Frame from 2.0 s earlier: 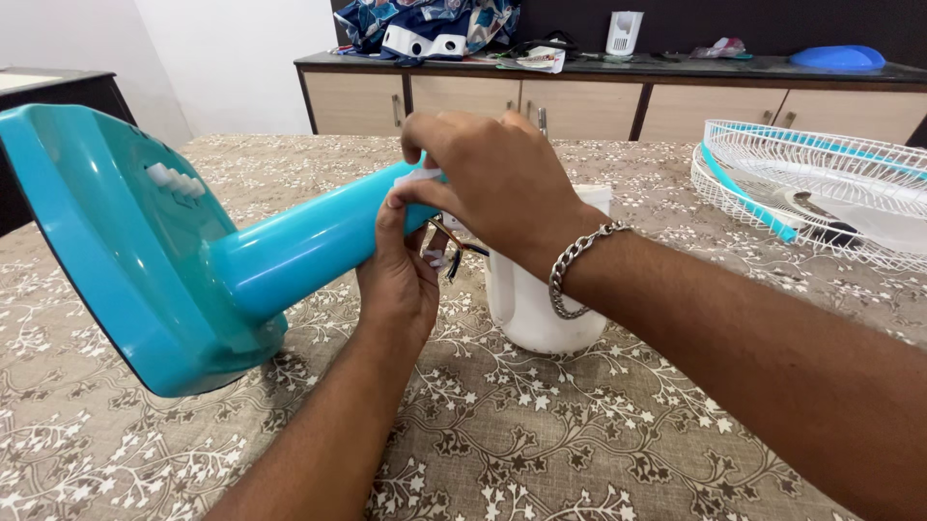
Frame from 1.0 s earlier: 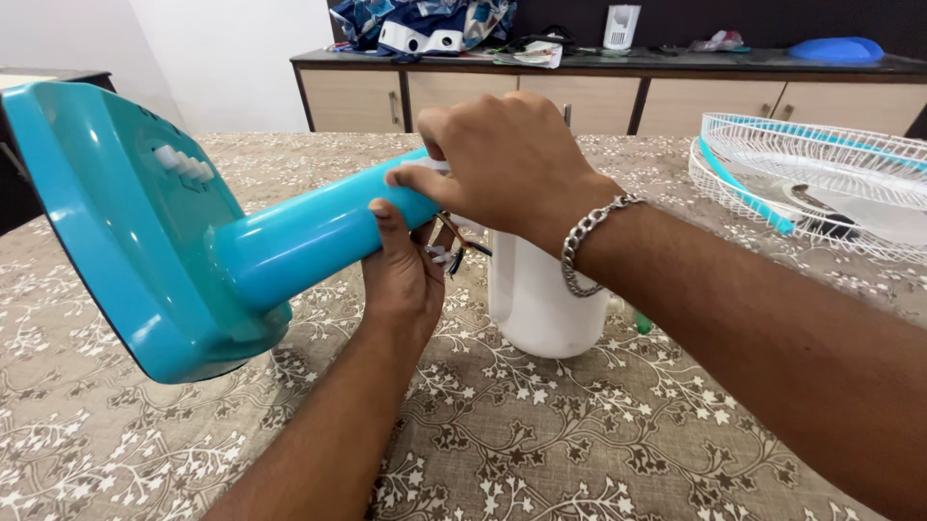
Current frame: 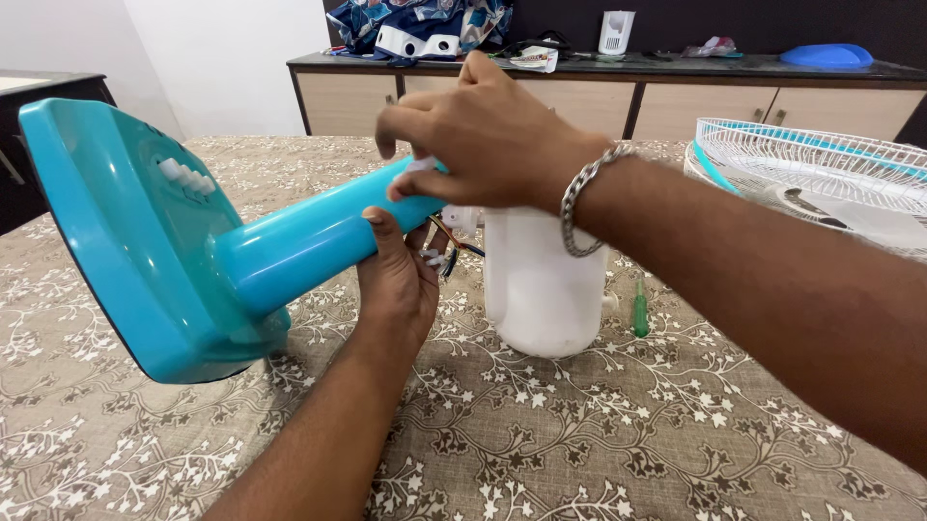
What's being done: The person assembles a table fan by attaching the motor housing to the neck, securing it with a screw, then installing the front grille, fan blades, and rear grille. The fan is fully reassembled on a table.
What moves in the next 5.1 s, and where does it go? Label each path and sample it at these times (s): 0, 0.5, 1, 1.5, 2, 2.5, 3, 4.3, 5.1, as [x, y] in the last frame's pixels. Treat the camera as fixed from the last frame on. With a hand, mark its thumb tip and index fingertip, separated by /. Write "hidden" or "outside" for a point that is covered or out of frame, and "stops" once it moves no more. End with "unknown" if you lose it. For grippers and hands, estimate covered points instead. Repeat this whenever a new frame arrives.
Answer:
teal fan stand: [210, 253] [203, 253] [207, 260] [204, 256] [195, 239] [194, 236] [194, 231] [291, 195] [269, 197]
white motor housing: [543, 275] [543, 275] [543, 275] [543, 275] [543, 275] [543, 275] [543, 275] [536, 278] [524, 259]
metal screw: hidden hidden [704, 281] [646, 222] [522, 98] [436, 169] [437, 176] [444, 173] [423, 166]
left hand: [368, 212]/[396, 191] [377, 221]/[389, 188] [368, 214]/[405, 209] [367, 215]/[395, 197] [395, 195]/[393, 182] [393, 196]/[391, 182] [396, 195]/[391, 178] [398, 195]/[407, 215] [405, 135]/[403, 147]
right hand: [391, 198]/[393, 152] [403, 161]/[427, 134] [691, 234]/[666, 222] [703, 239]/[687, 233] [533, 59]/[534, 54] [448, 173]/[450, 151] [445, 185]/[457, 170] [542, 153]/[527, 162] [513, 148]/[504, 144]

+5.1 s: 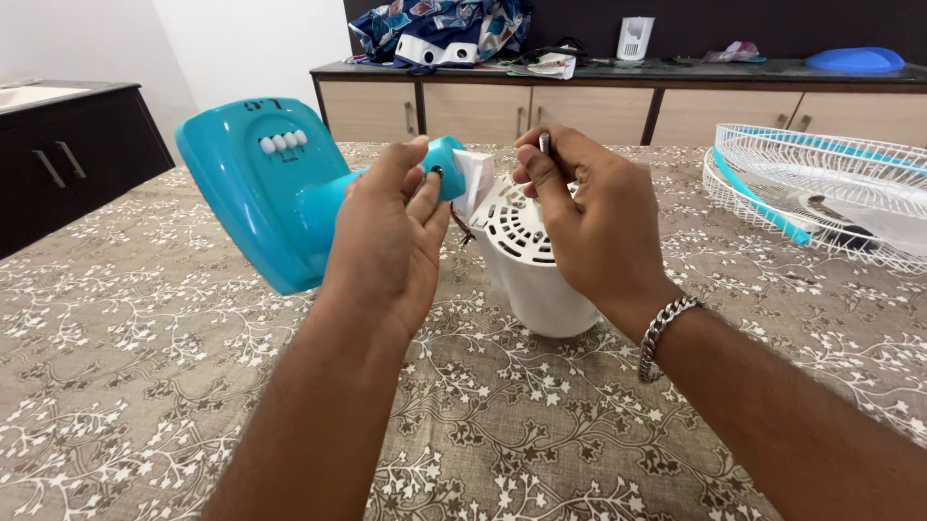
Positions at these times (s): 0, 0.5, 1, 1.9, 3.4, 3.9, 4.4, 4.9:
teal fan stand: [287, 203] [316, 150] [331, 168] [350, 144] [336, 182] [325, 165] [325, 154] [325, 155]
white motor housing: [536, 263] [541, 182] [547, 259] [553, 297] [543, 309] stops
left hand: [419, 142]/[416, 154] [404, 114]/[373, 133] [411, 190]/[417, 233] [398, 222]/[418, 239] [412, 242]/[429, 244] [404, 239]/[427, 237] stops
right hand: [524, 154]/[516, 150] [494, 200]/[487, 183] [478, 349]/[466, 353] [666, 302]/[665, 291] [435, 252]/[425, 235] [433, 253]/[427, 241] [433, 255]/[431, 242] [427, 258]/[440, 243]

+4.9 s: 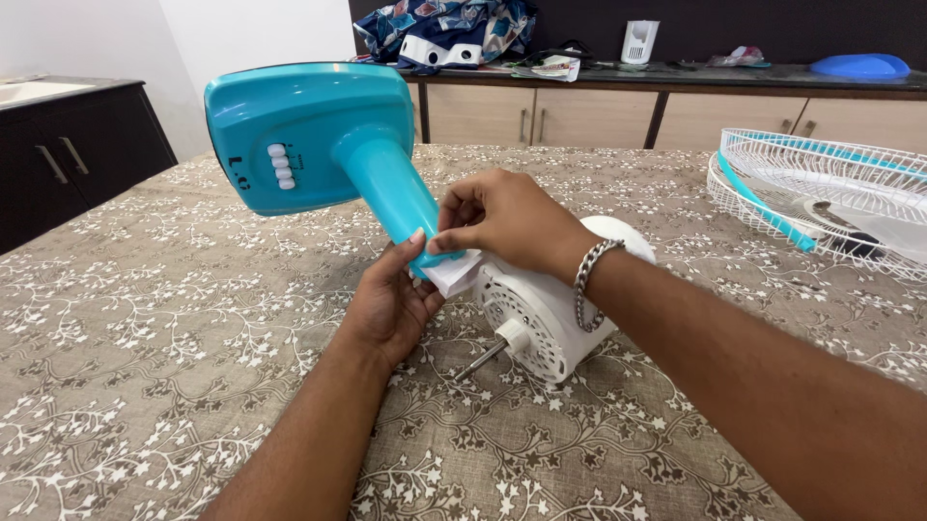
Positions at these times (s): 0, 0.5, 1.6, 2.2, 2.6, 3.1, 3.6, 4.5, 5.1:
teal fan stand: [333, 149] [328, 143] [327, 148] [325, 146] [328, 145] [329, 145] [340, 159] [340, 171] [342, 163]
left hand: [416, 233]/[435, 230] [413, 232]/[435, 225] [415, 237]/[436, 220] [414, 237]/[430, 224] [415, 236]/[427, 223] [417, 233]/[432, 226] [419, 231]/[431, 232] [407, 232]/[431, 249] [411, 233]/[432, 251]
right hand: [435, 254]/[449, 239] [436, 256]/[450, 236] [432, 249]/[436, 230] [432, 247]/[433, 230] [438, 241]/[440, 227] [436, 240]/[434, 214] [447, 220]/[434, 214] [432, 215]/[442, 222] [434, 228]/[449, 226]

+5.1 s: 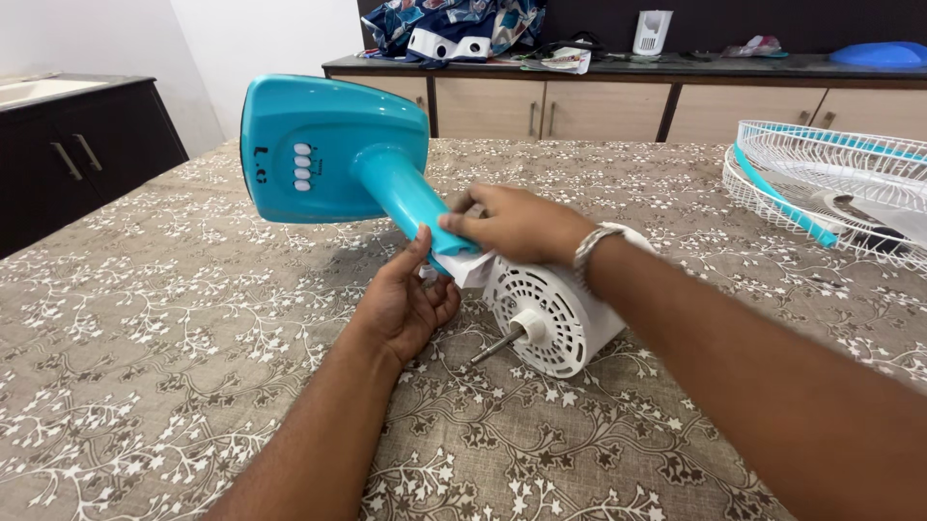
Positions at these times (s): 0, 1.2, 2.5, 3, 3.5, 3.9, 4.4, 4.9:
teal fan stand: [350, 159] [292, 143] [241, 233] [230, 257] stops
white motor housing: [558, 307] [606, 302] [575, 236] [545, 252] stops
green screwdriver: hidden [687, 298] [538, 219] [514, 184] [504, 182] [502, 181] [487, 171] [473, 153]
left hand: [420, 228]/[441, 247] [420, 252]/[455, 228] [403, 176]/[425, 174] [412, 187]/[426, 183] [415, 186]/[426, 184] [415, 186]/[426, 187] [415, 187]/[423, 186] [414, 189]/[427, 179]
right hand: [443, 223]/[458, 221] [660, 283]/[671, 314] [527, 234]/[530, 211] [490, 191]/[510, 174] [481, 190]/[504, 174] [481, 194]/[501, 174] [477, 180]/[479, 140] [467, 172]/[454, 86]

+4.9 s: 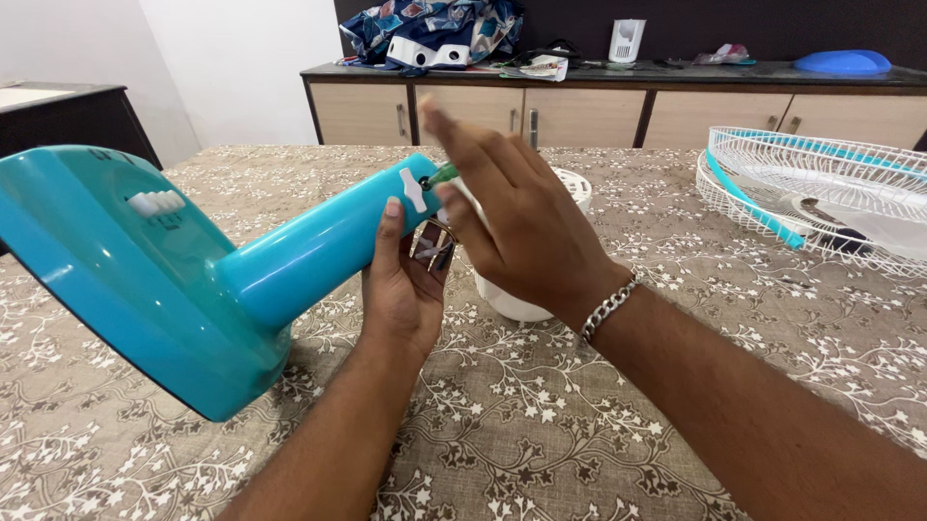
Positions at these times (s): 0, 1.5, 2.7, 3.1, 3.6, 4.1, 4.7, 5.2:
green screwdriver: [445, 174] hidden hidden hidden hidden [444, 199] [440, 203] [437, 206]
right hand: [440, 192]/[423, 108] [427, 220]/[404, 178] [437, 218]/[413, 167] [438, 215]/[410, 173] [443, 212]/[401, 179] [420, 213]/[420, 190] [427, 228]/[389, 212] [421, 218]/[427, 199]

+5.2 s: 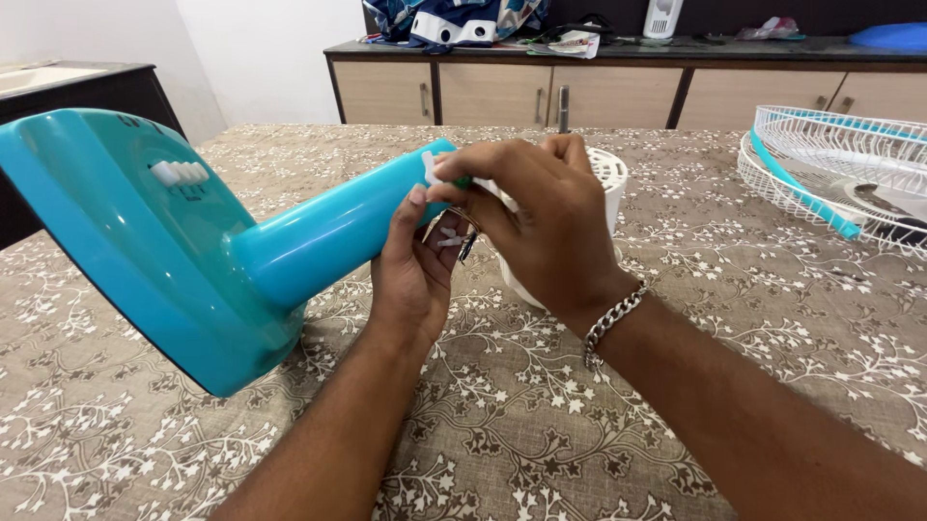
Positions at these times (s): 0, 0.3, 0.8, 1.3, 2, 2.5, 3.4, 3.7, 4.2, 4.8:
teal fan stand: [217, 249] [221, 250] [218, 264] [269, 195] [281, 171] [298, 184] [251, 215] [249, 220] [232, 225] [229, 229]
white motor housing: [565, 224] [565, 224] [565, 224] [610, 229] [562, 232] [579, 230] [576, 210] [576, 213] [555, 208] [562, 214]
white wing knob: [432, 171] [438, 175] [429, 187] [432, 179] [390, 200] [429, 176] [411, 189] [408, 194] stops
green screwdriver: [462, 181] [479, 170] [736, 155] [749, 210] [769, 300] stops
white wire fan grille: [847, 155] [847, 155] [847, 155] [847, 155] [847, 155] [847, 155] outside [833, 20] [614, 132] [611, 199]
left hand: [414, 193]/[428, 184] [418, 195]/[429, 180] [408, 197]/[419, 186] [405, 172]/[441, 162] [370, 155]/[441, 173] [548, 285]/[494, 212] [571, 278]/[505, 205] [572, 281]/[505, 202] [541, 275]/[509, 253] [486, 209]/[509, 216]
right hand: [443, 196]/[450, 176] [453, 183]/[472, 155] [701, 168]/[708, 157] [677, 273]/[710, 209] [527, 318]/[586, 187] [579, 265]/[622, 175] outside [926, 202]/outside [840, 327]/[862, 312] [588, 126]/[583, 79]

